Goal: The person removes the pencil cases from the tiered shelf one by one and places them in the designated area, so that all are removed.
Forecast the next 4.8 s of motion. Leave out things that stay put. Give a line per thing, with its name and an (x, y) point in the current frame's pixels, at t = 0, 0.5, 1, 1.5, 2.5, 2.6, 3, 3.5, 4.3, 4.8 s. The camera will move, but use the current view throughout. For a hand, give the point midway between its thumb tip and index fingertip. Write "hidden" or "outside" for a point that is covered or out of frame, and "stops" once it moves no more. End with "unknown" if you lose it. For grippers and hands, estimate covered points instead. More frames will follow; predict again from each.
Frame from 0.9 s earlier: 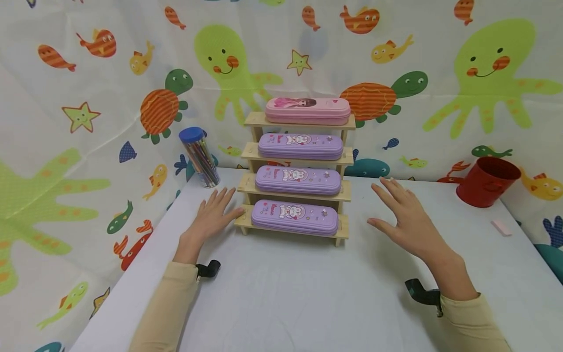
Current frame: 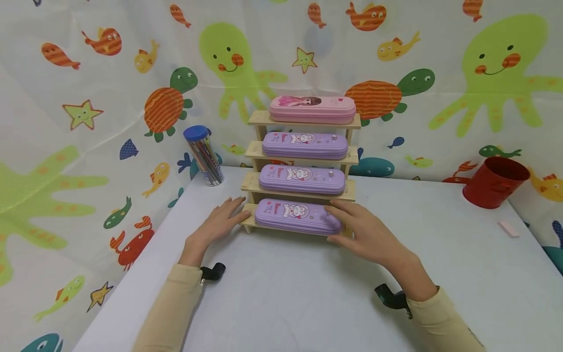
purple pencil case: (298, 215) (298, 215) (298, 215) (299, 215) (307, 209) (311, 206) (335, 181) (380, 159) (398, 164) (380, 181)
left hand: (241, 205) (242, 210) (247, 212) stops
right hand: (322, 225) (314, 225) (310, 223) (311, 224) (325, 219) (329, 216) (356, 197) (394, 178) (410, 177) (391, 193)

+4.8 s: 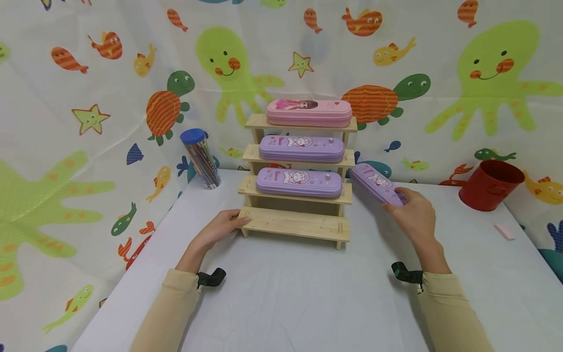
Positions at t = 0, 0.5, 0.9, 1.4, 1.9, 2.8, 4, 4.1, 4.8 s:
purple pencil case: (376, 184) (369, 193) (364, 195) (360, 198) (358, 199) (363, 198) stops
purple pencil case: (299, 182) (299, 182) (299, 182) (299, 182) (299, 182) (299, 182) (295, 186) (293, 187) (292, 191)
right hand: (388, 197) (374, 209) (364, 214) (354, 218) (354, 218) (353, 192) (318, 196) (316, 197) (313, 198)

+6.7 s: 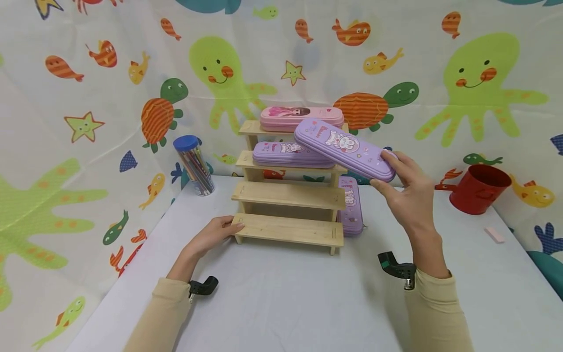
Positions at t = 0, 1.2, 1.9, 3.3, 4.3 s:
purple pencil case: (344, 149) (401, 162) (393, 192) (382, 205) (376, 207)
right hand: (373, 166) (424, 175) (411, 200) (390, 223) (384, 225)

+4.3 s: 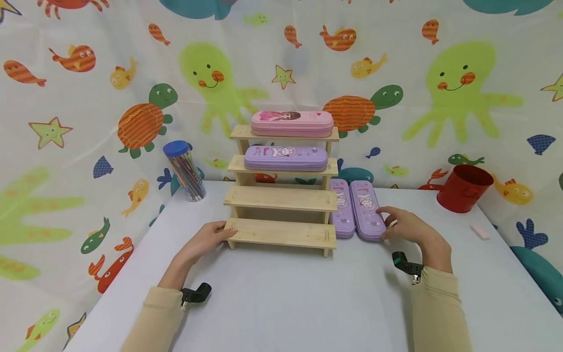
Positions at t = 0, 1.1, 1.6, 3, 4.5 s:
right hand: (375, 225) (358, 194) (340, 180) (303, 163) (302, 170)

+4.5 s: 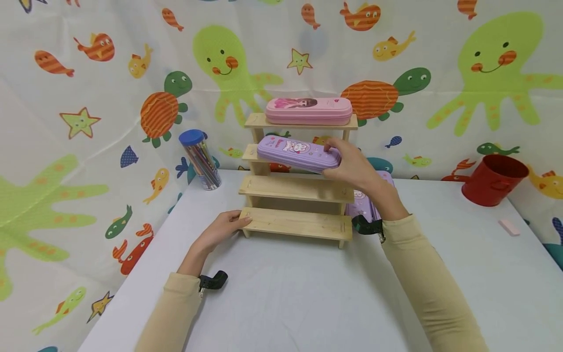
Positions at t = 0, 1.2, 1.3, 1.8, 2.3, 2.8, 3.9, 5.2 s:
purple pencil case: (298, 154) (349, 159) (357, 159) (381, 163) (412, 171) (426, 177) (418, 196) (417, 198)
right hand: (318, 161) (373, 173) (380, 174) (407, 176) (437, 178) (446, 181) (429, 218) (420, 222)

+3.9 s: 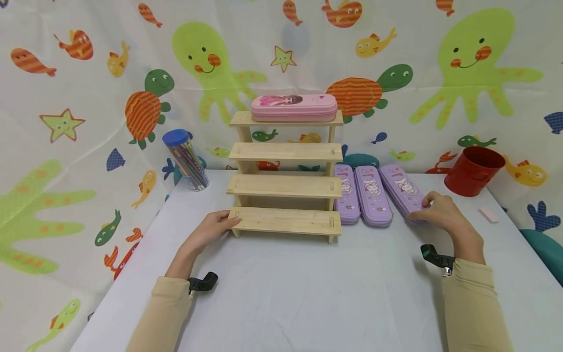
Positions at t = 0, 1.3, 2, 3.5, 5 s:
purple pencil case: (403, 192) (401, 194) (400, 194) (395, 206) (395, 206)
right hand: (413, 213) (405, 217) (403, 214) (361, 175) (321, 104)

